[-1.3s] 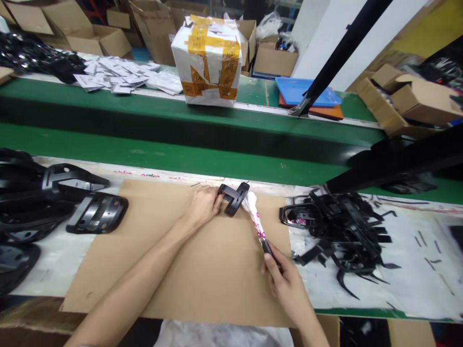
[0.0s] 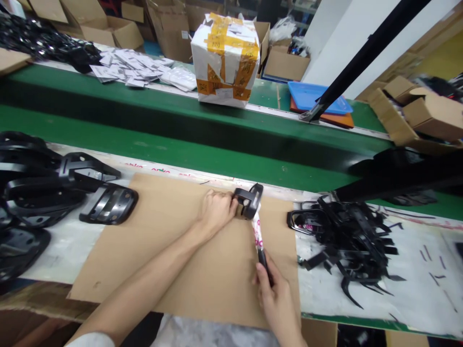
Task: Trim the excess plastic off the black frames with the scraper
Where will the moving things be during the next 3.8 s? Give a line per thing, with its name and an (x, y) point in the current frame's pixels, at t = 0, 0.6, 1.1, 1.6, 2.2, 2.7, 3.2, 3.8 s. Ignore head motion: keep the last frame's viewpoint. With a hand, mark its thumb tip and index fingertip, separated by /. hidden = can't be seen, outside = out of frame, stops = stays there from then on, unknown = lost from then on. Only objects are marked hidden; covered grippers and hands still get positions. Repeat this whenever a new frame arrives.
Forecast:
hammer-like tool with white wrapped head: (260, 246) (273, 244) (276, 235) (280, 258) stops
black plastic frame with strap: (250, 201) (246, 202) (234, 228) (248, 244) (251, 223) (247, 218) (251, 214) (234, 219)
left hand: (233, 198)/(230, 203) (232, 197)/(231, 202) (239, 201)/(242, 205) (245, 215)/(249, 209) (239, 195)/(242, 209) (234, 217)/(231, 224) (243, 208)/(232, 216) (240, 201)/(235, 197)
right hand: (266, 265)/(262, 251) (272, 265)/(269, 250) (265, 247)/(267, 224) (258, 231)/(257, 217) (263, 214)/(258, 201) (264, 208)/(259, 200) (266, 210)/(256, 205) (256, 212)/(249, 204)

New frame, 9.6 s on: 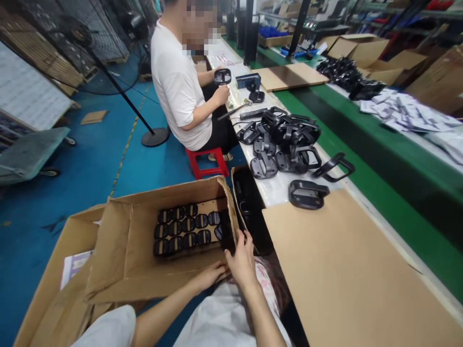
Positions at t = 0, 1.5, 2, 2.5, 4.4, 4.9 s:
right hand: (232, 249)/(236, 231) (239, 240)/(237, 227) (238, 240)/(237, 226) (238, 239)/(236, 226) (229, 231)/(235, 225) (251, 285)/(247, 270)

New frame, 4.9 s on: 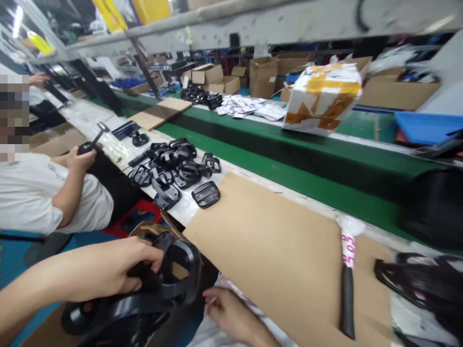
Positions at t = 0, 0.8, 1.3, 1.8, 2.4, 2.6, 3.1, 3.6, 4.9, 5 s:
black plastic frame with strap: (177, 268) (290, 226) (281, 224) (280, 226) (279, 226) (278, 226) (284, 223) (285, 227) (316, 205) (318, 206)
black plastic frame with strap: (109, 318) (257, 236) (249, 237) (246, 234) (210, 222) (211, 220) (227, 210) (238, 216) stops
left hand: (134, 276)/(154, 274) (255, 218)/(274, 209) (240, 222)/(244, 214) (234, 245)/(232, 226) (201, 236)/(204, 228) (210, 237)/(213, 228) (229, 237)/(236, 235) (216, 208)/(218, 209) (330, 206)/(324, 208) (333, 207)/(326, 209)
right hand: (207, 306)/(203, 295) (305, 241)/(302, 219) (293, 237)/(287, 227) (294, 241)/(289, 226) (290, 240)/(286, 236) (291, 240)/(286, 235) (297, 237)/(292, 237) (297, 240)/(294, 239) (431, 274)/(430, 283) outside/(461, 279)

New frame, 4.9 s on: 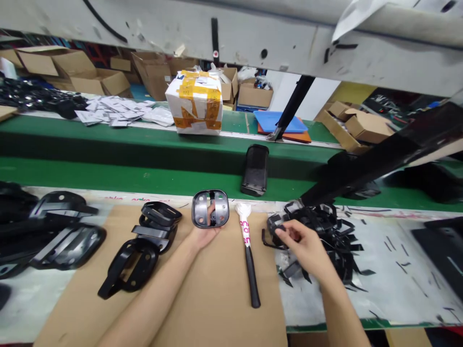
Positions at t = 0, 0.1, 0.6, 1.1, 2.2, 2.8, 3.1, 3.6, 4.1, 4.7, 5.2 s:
black plastic frame with strap: (211, 209) (212, 209) (215, 210) (217, 212) (224, 221) (223, 227) (227, 229) (231, 231) (231, 233) stops
left hand: (220, 206)/(218, 208) (221, 206)/(220, 208) (211, 204)/(214, 205) (212, 203)/(214, 204) (219, 205)/(223, 205) (222, 216)/(221, 215) (222, 209)/(225, 214) (223, 208)/(227, 218) (230, 218)/(232, 219) (223, 208)/(224, 223) (223, 209)/(222, 225)
right hand: (276, 229)/(278, 233) (283, 219)/(285, 225) (223, 227)/(214, 225) (226, 231)/(214, 226) (227, 225)/(232, 209) (239, 217)/(238, 209) (239, 215)/(234, 210) (242, 213)/(237, 210) (241, 214)/(235, 211) stops

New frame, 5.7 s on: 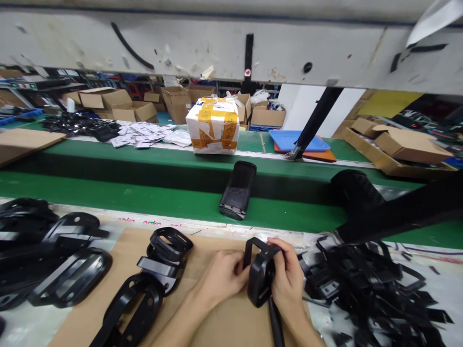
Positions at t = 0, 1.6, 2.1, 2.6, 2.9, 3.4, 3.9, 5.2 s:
hammer-like tool with white wrapped head: (275, 318) (275, 318) (275, 318) (274, 303) (302, 311) (277, 321) (275, 307) (287, 297)
black plastic frame with strap: (261, 272) (225, 249) (228, 252) (244, 246) (246, 251) (250, 254) (252, 243) (242, 249)
left hand: (253, 266)/(242, 276) (234, 252)/(235, 249) (234, 249)/(236, 248) (233, 243)/(227, 257) (234, 248)/(229, 256) (233, 251)/(231, 254) (235, 241)/(234, 240) (230, 248)/(226, 247)
right hand: (277, 249)/(268, 242) outside (365, 293)/(364, 289) (275, 330)/(274, 304) (309, 337)/(297, 314) outside/(276, 333) (283, 332)/(274, 315) (289, 317)/(279, 299)

